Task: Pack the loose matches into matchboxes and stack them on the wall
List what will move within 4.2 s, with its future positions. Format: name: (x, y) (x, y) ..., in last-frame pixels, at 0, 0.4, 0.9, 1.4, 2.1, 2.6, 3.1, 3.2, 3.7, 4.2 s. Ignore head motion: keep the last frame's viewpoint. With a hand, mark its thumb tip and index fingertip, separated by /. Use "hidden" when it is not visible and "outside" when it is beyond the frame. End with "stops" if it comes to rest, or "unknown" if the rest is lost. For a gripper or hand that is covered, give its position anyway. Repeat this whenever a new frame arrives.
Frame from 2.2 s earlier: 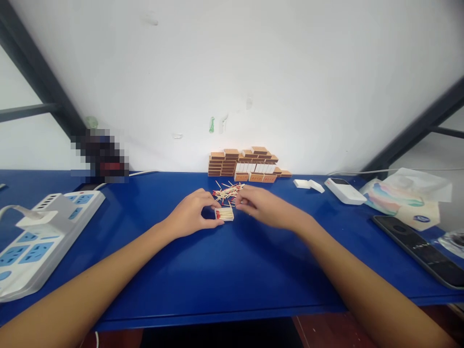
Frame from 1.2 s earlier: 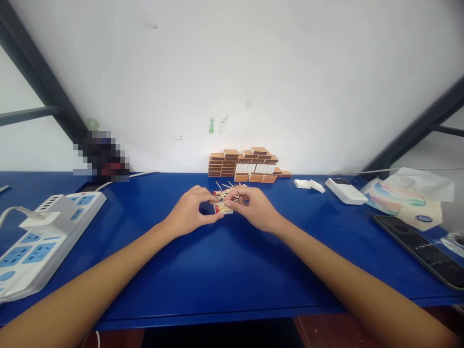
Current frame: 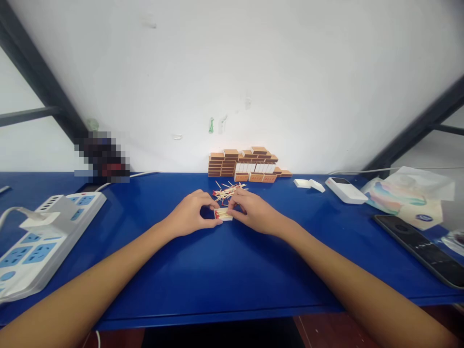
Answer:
matchbox tray full of matches: (224, 215) (224, 215) (224, 217) (224, 217) (218, 204) (221, 206) (218, 200) (214, 197) stops
brown matchbox sleeve: (286, 173) (286, 173) (286, 173) (286, 173) (286, 173) (287, 171) (300, 162) (303, 159) (234, 188) (231, 191)
left hand: (222, 222)/(221, 212) (222, 222)/(221, 212) (223, 224)/(222, 214) (223, 225)/(222, 215) (216, 212)/(214, 202) (215, 212)/(216, 200) (214, 207)/(213, 197) (213, 206)/(213, 196) (215, 203)/(213, 194) (216, 203)/(214, 193)
right hand: (230, 210)/(232, 213) (232, 210)/(232, 213) (231, 211)/(229, 214) (232, 206)/(234, 210) (317, 189)/(315, 177) (290, 171)/(294, 176) unknown

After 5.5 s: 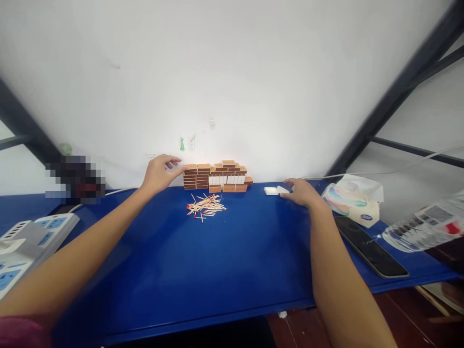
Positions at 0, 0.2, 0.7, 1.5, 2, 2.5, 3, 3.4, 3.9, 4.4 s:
white matchbox tray: (283, 190) (283, 190) (198, 225) (195, 236) (194, 235) (193, 233) stops
left hand: (186, 169)/(182, 163) (182, 188)/(180, 182) (196, 233)/(197, 213) (196, 243)/(194, 232) (196, 243)/(193, 234) (195, 242)/(192, 232) stops
right hand: (281, 194)/(283, 184) (281, 195)/(281, 184) (203, 234)/(200, 220) (216, 211)/(218, 207) (216, 212)/(219, 211) (214, 217)/(218, 214) (219, 212)/(222, 215) (212, 217)/(217, 219) stops

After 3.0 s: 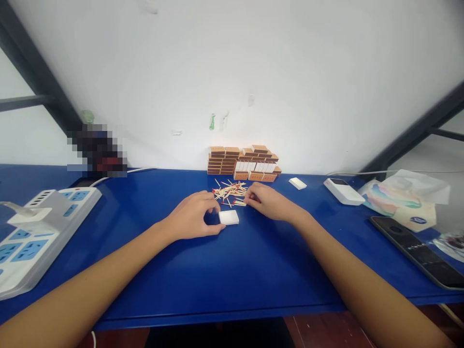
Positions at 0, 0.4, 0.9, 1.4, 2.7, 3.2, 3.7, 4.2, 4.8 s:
right hand: (246, 200)/(248, 203) (239, 204)/(243, 207) (239, 207)/(243, 209) (242, 206)/(245, 208) (240, 199)/(242, 200) (247, 195)/(250, 199) (233, 214)/(235, 218) (250, 196)/(252, 199) (243, 202)/(247, 206)

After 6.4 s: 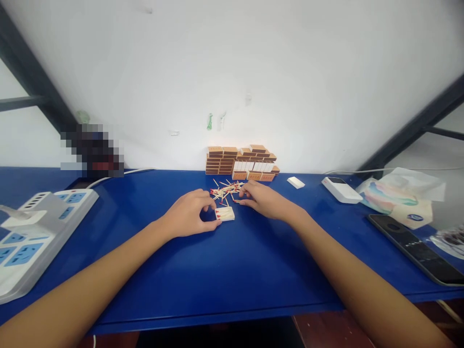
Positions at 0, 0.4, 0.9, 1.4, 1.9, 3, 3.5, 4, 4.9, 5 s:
right hand: (240, 201)/(243, 201) (242, 200)/(245, 204) (243, 204)/(245, 205) (240, 204)/(242, 207) (244, 192)/(243, 193) (242, 193)/(247, 192) (248, 197)/(250, 198) (255, 195)/(257, 199) (247, 199)/(252, 202) (247, 200)/(252, 203)

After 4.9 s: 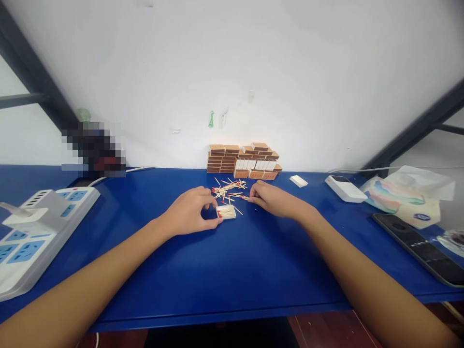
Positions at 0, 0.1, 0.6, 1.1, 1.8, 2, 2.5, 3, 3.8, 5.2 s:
white matchbox tray: (226, 212) (226, 212) (226, 212) (227, 214) (227, 212) (228, 213) (228, 216) (227, 213) (208, 189) (209, 200)
red-tipped matchstick: (246, 198) (245, 198) (248, 202) (235, 206) hidden hidden hidden hidden hidden hidden
red-tipped matchstick: hidden hidden hidden hidden (252, 203) (250, 204) (228, 215) hidden hidden hidden
left hand: (221, 220)/(216, 213) (221, 220)/(216, 213) (222, 220)/(217, 212) (223, 222)/(218, 213) (222, 220)/(217, 212) (223, 221)/(219, 213) (224, 223)/(220, 214) (219, 218)/(216, 210) (203, 196)/(199, 189) (202, 207)/(201, 200)
right hand: (249, 198)/(254, 201) (249, 199)/(254, 202) (251, 201)/(256, 206) (240, 205)/(245, 209) (256, 205)/(260, 203) (255, 203)/(258, 207) (235, 211)/(235, 213) (242, 208)/(245, 212) (229, 200)/(235, 204) (216, 217)/(219, 217)

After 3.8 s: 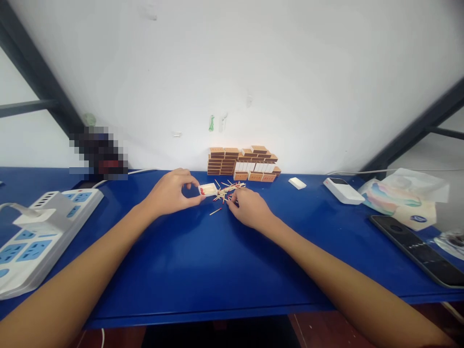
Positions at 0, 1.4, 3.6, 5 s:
white matchbox tray: (208, 190) (209, 202) (220, 211) (222, 213)
left hand: (203, 198)/(200, 191) (202, 208)/(201, 201) (214, 217)/(212, 211) (215, 219)/(214, 212)
right hand: (229, 201)/(234, 205) (216, 218)/(218, 219) (269, 212)/(248, 203) (228, 208)/(229, 211)

